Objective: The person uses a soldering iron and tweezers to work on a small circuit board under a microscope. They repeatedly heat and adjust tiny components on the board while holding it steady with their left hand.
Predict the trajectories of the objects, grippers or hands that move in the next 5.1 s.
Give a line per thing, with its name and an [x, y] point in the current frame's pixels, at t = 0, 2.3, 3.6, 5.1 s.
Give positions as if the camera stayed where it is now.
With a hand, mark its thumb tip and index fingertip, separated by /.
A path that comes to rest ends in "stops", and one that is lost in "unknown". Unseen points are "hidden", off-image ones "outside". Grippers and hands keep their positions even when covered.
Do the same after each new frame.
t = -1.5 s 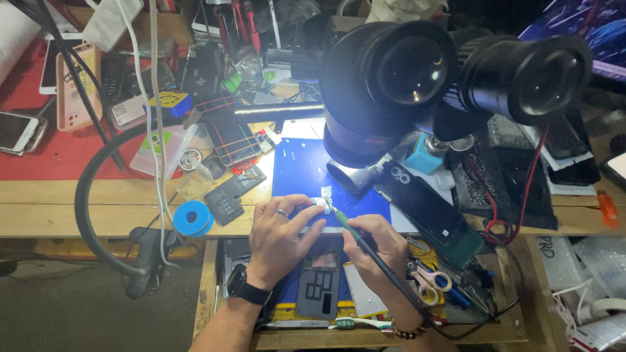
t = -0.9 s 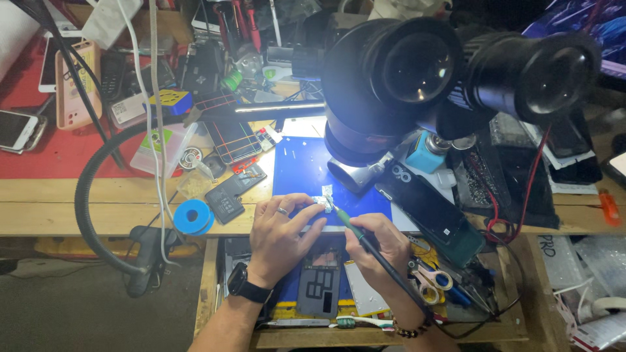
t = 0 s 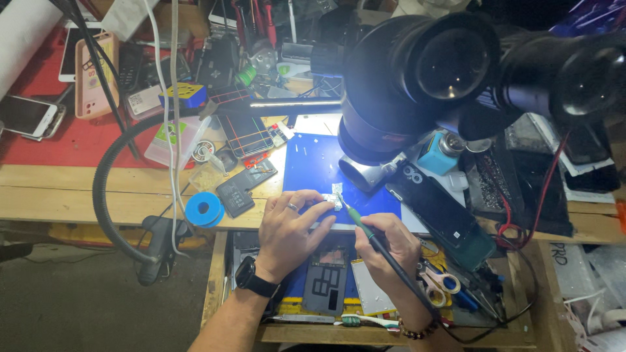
green and black soldering iron: [385, 255] [403, 247] [399, 246] [392, 246]
small blue circuit board: [335, 199] [351, 190] [348, 191] [341, 193]
left hand: [332, 219]/[332, 204] [347, 210]/[347, 196] [347, 205]/[342, 197] [336, 202]/[335, 197]
right hand: [358, 230]/[364, 221] [375, 222]/[382, 212] [372, 221]/[382, 210] [365, 224]/[374, 214]

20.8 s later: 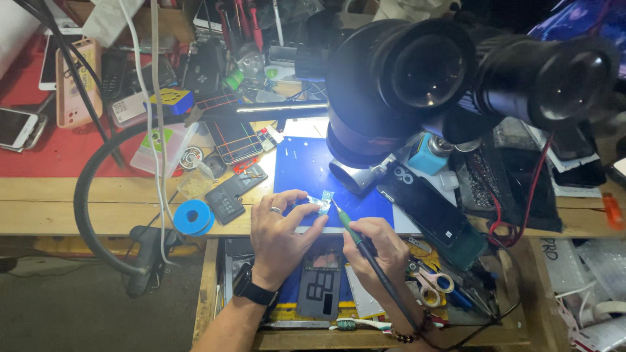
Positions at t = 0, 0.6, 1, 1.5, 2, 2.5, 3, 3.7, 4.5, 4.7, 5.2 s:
green and black soldering iron: [370, 258] [371, 257] [371, 258] [372, 258] [372, 258] [372, 256] [407, 264] hidden hidden hidden hidden
right hand: [345, 235]/[354, 224] [345, 235]/[354, 224] [346, 234]/[355, 223] [346, 234]/[355, 224] [346, 233]/[354, 223] [345, 234]/[354, 224] [379, 252]/[385, 240] [475, 77]/[479, 77] [459, 88]/[466, 84] [458, 86]/[463, 81] [481, 88]/[490, 81]

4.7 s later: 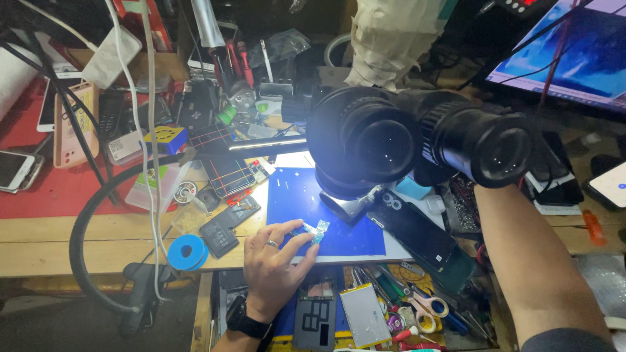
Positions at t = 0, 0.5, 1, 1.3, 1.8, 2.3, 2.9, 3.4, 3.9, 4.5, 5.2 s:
green and black soldering iron: hidden hidden [572, 279] [403, 298] [377, 282] [370, 283] stops
right hand: [437, 115]/[442, 110] [459, 117]/[467, 111] [551, 255]/[549, 255] [377, 287]/[383, 270] [350, 264]/[357, 253] [343, 264]/[351, 253] stops

